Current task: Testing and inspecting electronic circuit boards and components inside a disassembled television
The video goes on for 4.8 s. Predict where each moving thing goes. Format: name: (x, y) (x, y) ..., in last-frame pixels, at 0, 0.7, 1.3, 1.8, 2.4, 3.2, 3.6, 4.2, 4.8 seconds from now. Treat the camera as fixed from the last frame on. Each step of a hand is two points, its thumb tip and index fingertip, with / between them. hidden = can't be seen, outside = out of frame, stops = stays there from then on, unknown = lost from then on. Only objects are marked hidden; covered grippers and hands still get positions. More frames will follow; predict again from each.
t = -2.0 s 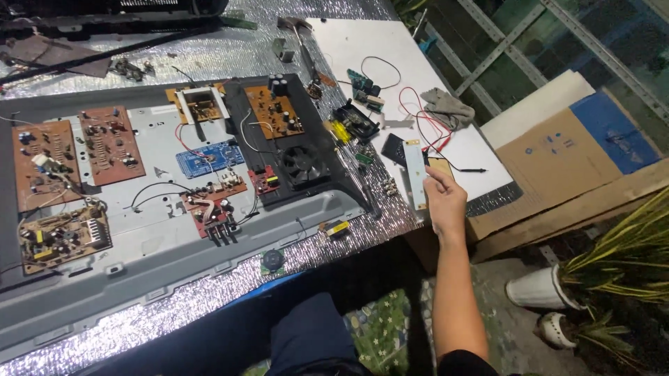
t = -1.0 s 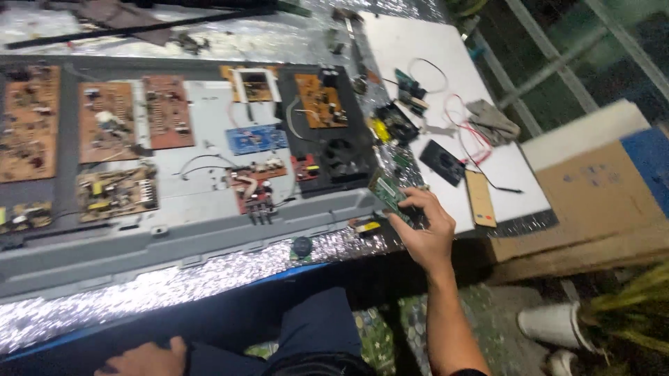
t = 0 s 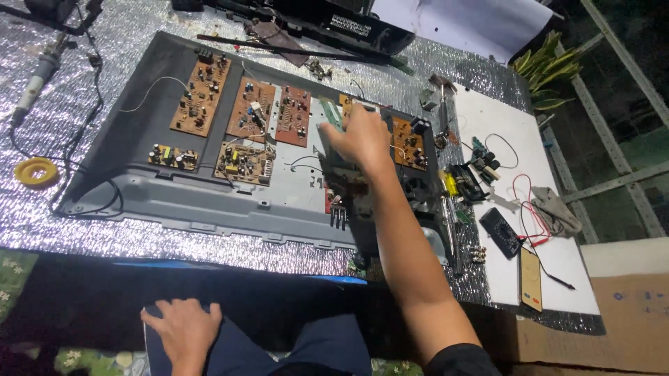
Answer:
long green circuit board with white back: (331, 115) (317, 126) (316, 124) (317, 125) (319, 128) (319, 122) stops
right hand: (324, 127)/(349, 128) (314, 156)/(322, 132) (312, 158)/(318, 127) (312, 164)/(322, 131) (319, 168)/(319, 103) (320, 153)/(316, 81) (322, 151)/(318, 81) (306, 155)/(299, 82) (324, 155)/(316, 86)

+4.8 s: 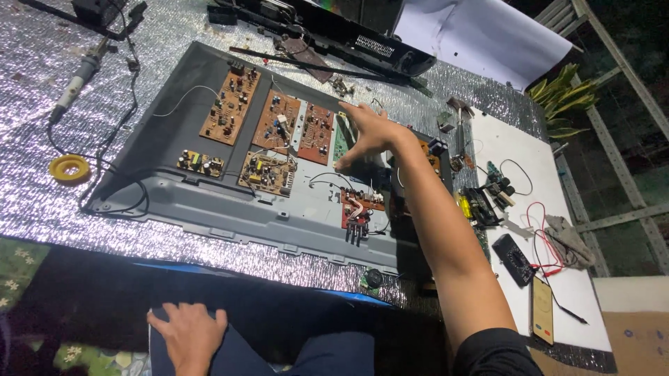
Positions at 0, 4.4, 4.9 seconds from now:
small round metal motor component: hidden (507, 197) (466, 186)
right hand: (343, 171)/(339, 104) (521, 205)/(515, 194) (457, 192)/(456, 170)

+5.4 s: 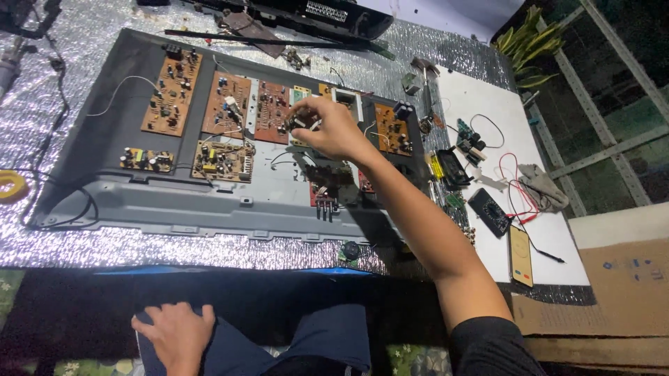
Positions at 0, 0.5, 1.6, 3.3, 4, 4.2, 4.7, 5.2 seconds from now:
small round metal motor component: (298, 120) (276, 151) (275, 166) (287, 164) (284, 170) (284, 170) (284, 170) (282, 165)
right hand: (296, 134)/(290, 120) (276, 157)/(281, 143) (280, 169)/(294, 160) (285, 170)/(289, 159) (436, 179)/(447, 159) (467, 200)/(474, 187) (292, 170)/(289, 154) (284, 167)/(284, 159)

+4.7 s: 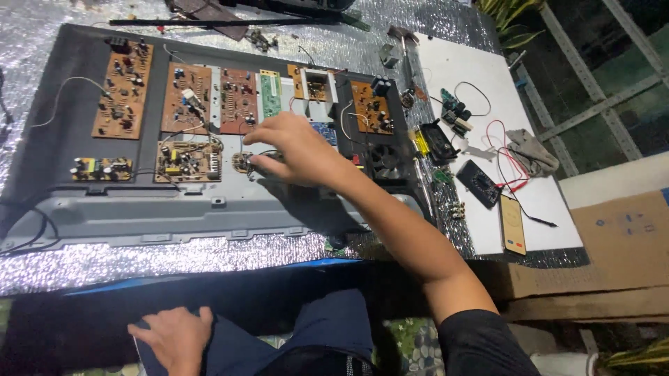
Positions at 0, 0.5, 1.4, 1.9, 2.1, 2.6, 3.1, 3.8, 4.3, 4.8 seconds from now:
right hand: (255, 162)/(250, 144) (248, 158)/(247, 151) (267, 116)/(261, 113) (268, 121)/(260, 110) (277, 121)/(266, 115) (267, 117)/(259, 112) (261, 118)/(254, 115) (250, 113)/(245, 106) (241, 109)/(240, 107) (257, 125)/(242, 107)

